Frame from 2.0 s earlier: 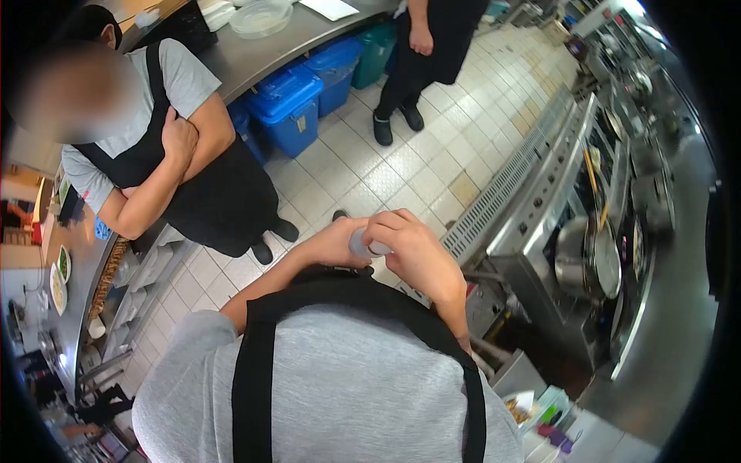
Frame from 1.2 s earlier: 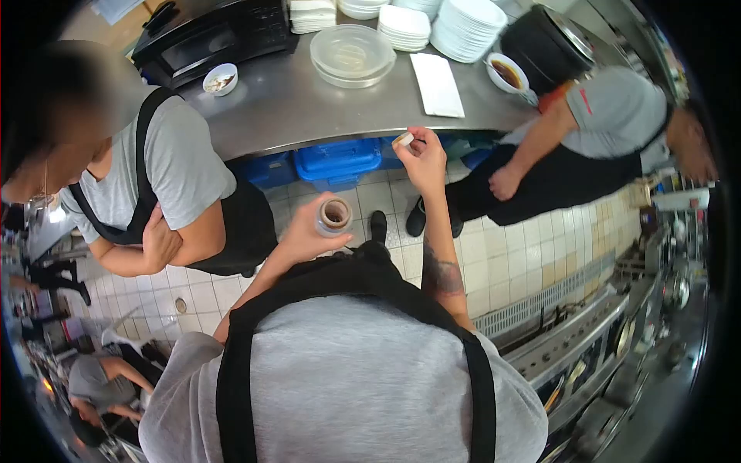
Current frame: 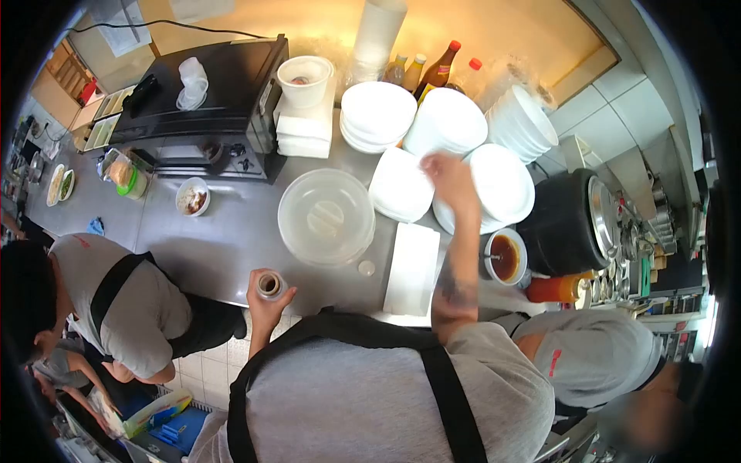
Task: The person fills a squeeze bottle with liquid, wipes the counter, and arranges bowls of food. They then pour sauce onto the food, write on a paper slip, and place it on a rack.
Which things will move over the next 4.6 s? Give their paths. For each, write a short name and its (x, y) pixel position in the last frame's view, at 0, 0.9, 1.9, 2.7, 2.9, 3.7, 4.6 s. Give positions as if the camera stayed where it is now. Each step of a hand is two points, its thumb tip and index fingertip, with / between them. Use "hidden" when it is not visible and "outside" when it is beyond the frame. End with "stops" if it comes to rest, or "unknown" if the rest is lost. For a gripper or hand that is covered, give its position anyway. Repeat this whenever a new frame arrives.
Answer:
translucent plastic squeeze bottle: (270, 286) (264, 275) (277, 278) (296, 283) (308, 282) (331, 268) (283, 254)
large dark sauce bottle with red flip cap: (465, 79) (471, 80) (421, 245) (363, 219) (362, 218) (362, 217) (370, 177)
left hand: (294, 290)/(275, 279) (289, 276)/(268, 266) (299, 287)/(284, 271) (317, 294)/(307, 275) (327, 295)/(319, 275) (354, 284)/(346, 261) (316, 291)/(289, 236)
right hand: (424, 164)/(426, 162) (478, 56)/(488, 64) (442, 222)/(455, 221) (356, 207)/(376, 193) (367, 214)/(373, 184) (373, 214)/(380, 179) (367, 185)/(351, 151)

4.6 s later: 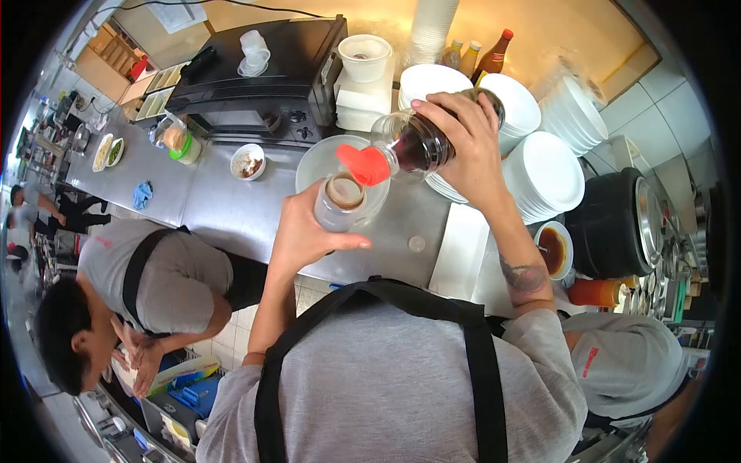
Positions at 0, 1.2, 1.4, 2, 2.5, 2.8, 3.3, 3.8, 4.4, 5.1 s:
translucent plastic squeeze bottle: (340, 204) (338, 207) (340, 207) (342, 203) (343, 205) (339, 203) (346, 198) (348, 198) (354, 189) (331, 224)
large dark sauce bottle with red flip cap: (431, 137) (427, 108) (431, 111) (435, 105) (434, 106) (432, 102) (438, 101) (439, 102) (436, 126) (440, 175)
left hand: (370, 243)/(347, 189) (371, 238)/(350, 188) (373, 239)/(353, 189) (377, 235)/(356, 185) (378, 236)/(357, 186) (376, 235)/(354, 186) (381, 229)/(359, 180) (382, 229)/(360, 180) (391, 228)/(369, 172) (363, 230)/(343, 208)
right hand: (427, 145)/(415, 106) (442, 106)/(399, 84) (444, 108)/(403, 86) (446, 105)/(405, 81) (442, 107)/(408, 81) (441, 100)/(406, 77) (443, 99)/(409, 73) (443, 102)/(411, 74) (432, 142)/(441, 81) (408, 200)/(438, 162)

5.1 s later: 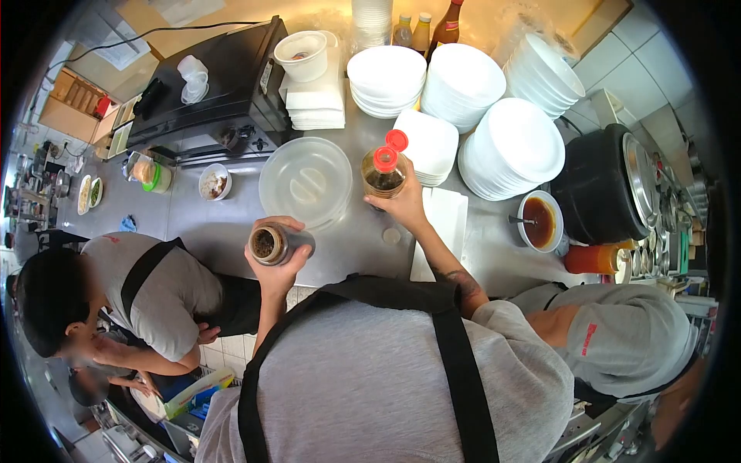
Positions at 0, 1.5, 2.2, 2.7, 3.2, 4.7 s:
translucent plastic squeeze bottle: (278, 244) (285, 224) (291, 207) (291, 255) (290, 336) outside
white nozzle cap of the squeeze bottle: (391, 235) (391, 235) (391, 235) (366, 245) (326, 259) outside
large dark sauce bottle with red flip cap: (383, 172) (491, 10) hidden hidden (437, 69) hidden
left hand: (310, 245)/(289, 225) (313, 224)/(286, 204) (319, 207)/(290, 190) (323, 258)/(293, 233) (317, 326)/(293, 317) outside
right hand: (367, 197)/(393, 152) outside (483, 14)/(485, 12) (383, 241)/(380, 224) (334, 273)/(320, 255) outside

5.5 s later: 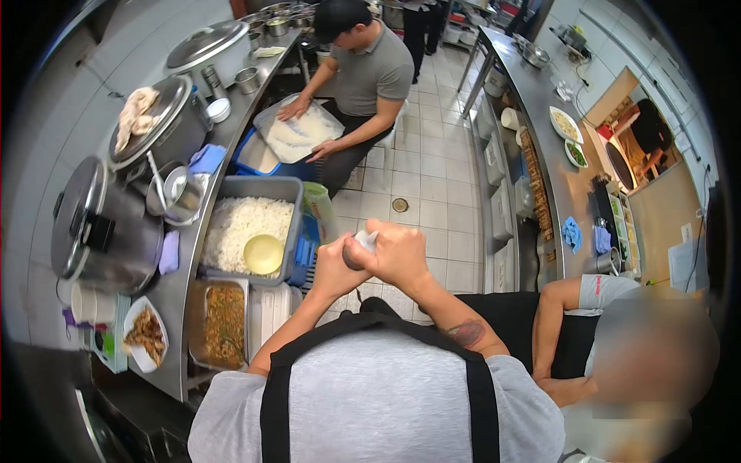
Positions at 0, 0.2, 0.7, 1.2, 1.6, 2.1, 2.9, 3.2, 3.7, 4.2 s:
translucent plastic squeeze bottle: (355, 253) (387, 198) (490, 109) (538, 112) (559, 122) (581, 166) (588, 182) (589, 179) (588, 181) hidden
white nozzle cap of the squeeze bottle: (365, 242) (398, 182) (502, 94) (548, 99) (567, 114) (587, 165) (597, 170) (594, 173) (597, 169) hidden
left hand: (373, 264)/(361, 243) (400, 216)/(396, 204) (497, 116)/(492, 106) (539, 116)/(541, 111) (556, 122)/(563, 127) (581, 168)/(586, 170) (584, 180)/(593, 186) (586, 179)/(592, 181) (583, 178)/(594, 187) (584, 190)/(587, 194)
right hand: (349, 246)/(374, 244) (391, 192)/(416, 185) (496, 92)/(514, 98) (541, 94)/(552, 104) (563, 110)/(570, 110) (586, 160)/(592, 165) (596, 164)/(602, 168) (595, 167)/(597, 169) (598, 165)/(602, 163) (593, 173)/(594, 176)

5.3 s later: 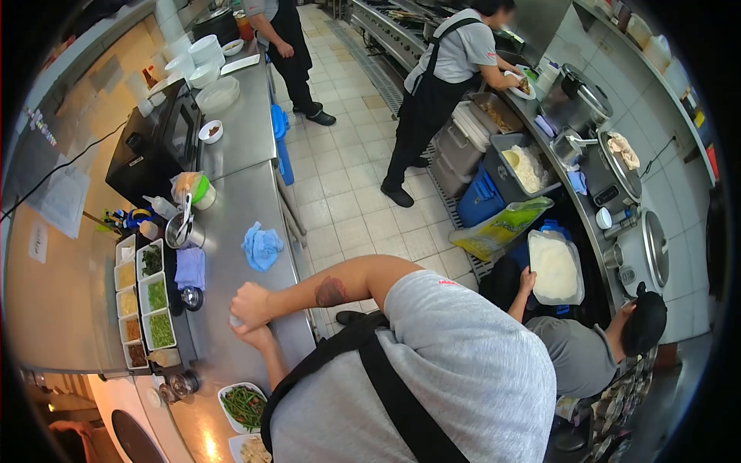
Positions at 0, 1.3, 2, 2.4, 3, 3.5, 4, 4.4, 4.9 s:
translucent plastic squeeze bottle: hidden (237, 341) (234, 350) (238, 342) (249, 350) (249, 380) (224, 347) (219, 344) (225, 347)
white nozzle cap of the squeeze bottle: (236, 319) (233, 340) (231, 350) (234, 340) (225, 344) (227, 370) (212, 344) (204, 341) (205, 344)
light blue wiping cloth: (262, 247) (262, 247) (260, 254) (253, 287) (212, 316) stops
left hand: (257, 305)/(241, 304) (244, 329)/(229, 333) (242, 336)/(229, 342) (245, 329)/(232, 334) (255, 340)/(239, 333) (262, 383)/(253, 367) (227, 333)/(220, 342) (218, 329)/(213, 340) (227, 331)/(200, 333)
right hand: (240, 328)/(247, 310) (253, 277)/(236, 256) (257, 262)/(259, 251) (253, 284)/(251, 279) (230, 358)/(222, 331) (236, 383)/(225, 365) (213, 354)/(218, 337) (204, 352)/(213, 334) (219, 351)/(202, 336)

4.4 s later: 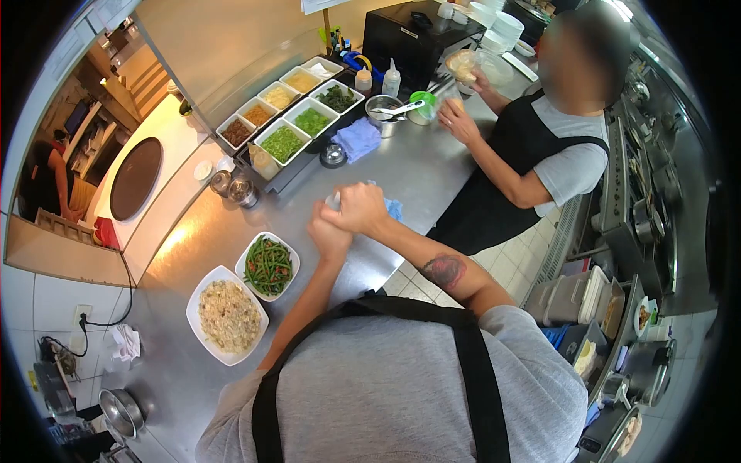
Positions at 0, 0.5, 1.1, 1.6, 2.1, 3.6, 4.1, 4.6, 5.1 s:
light blue wiping cloth: (389, 206) (389, 206) (369, 208) (348, 191) (371, 212) (369, 198) (355, 212) (344, 250) (340, 272)
left hand: (349, 206)/(334, 206) (351, 214)/(326, 188) (354, 212)/(334, 173) (358, 213)/(335, 173) (353, 211)/(317, 174) (374, 230)/(373, 223) (363, 239)/(363, 235) (349, 280)/(342, 269) (316, 420)/(309, 424)
right hand: (325, 206)/(345, 204) (336, 221)/(334, 195) (371, 224)/(370, 212) (354, 187)/(358, 187) (365, 203)/(372, 184) (340, 64)/(348, 58) (356, 182)/(353, 166) (359, 222)/(368, 218) (287, 279)/(274, 264)

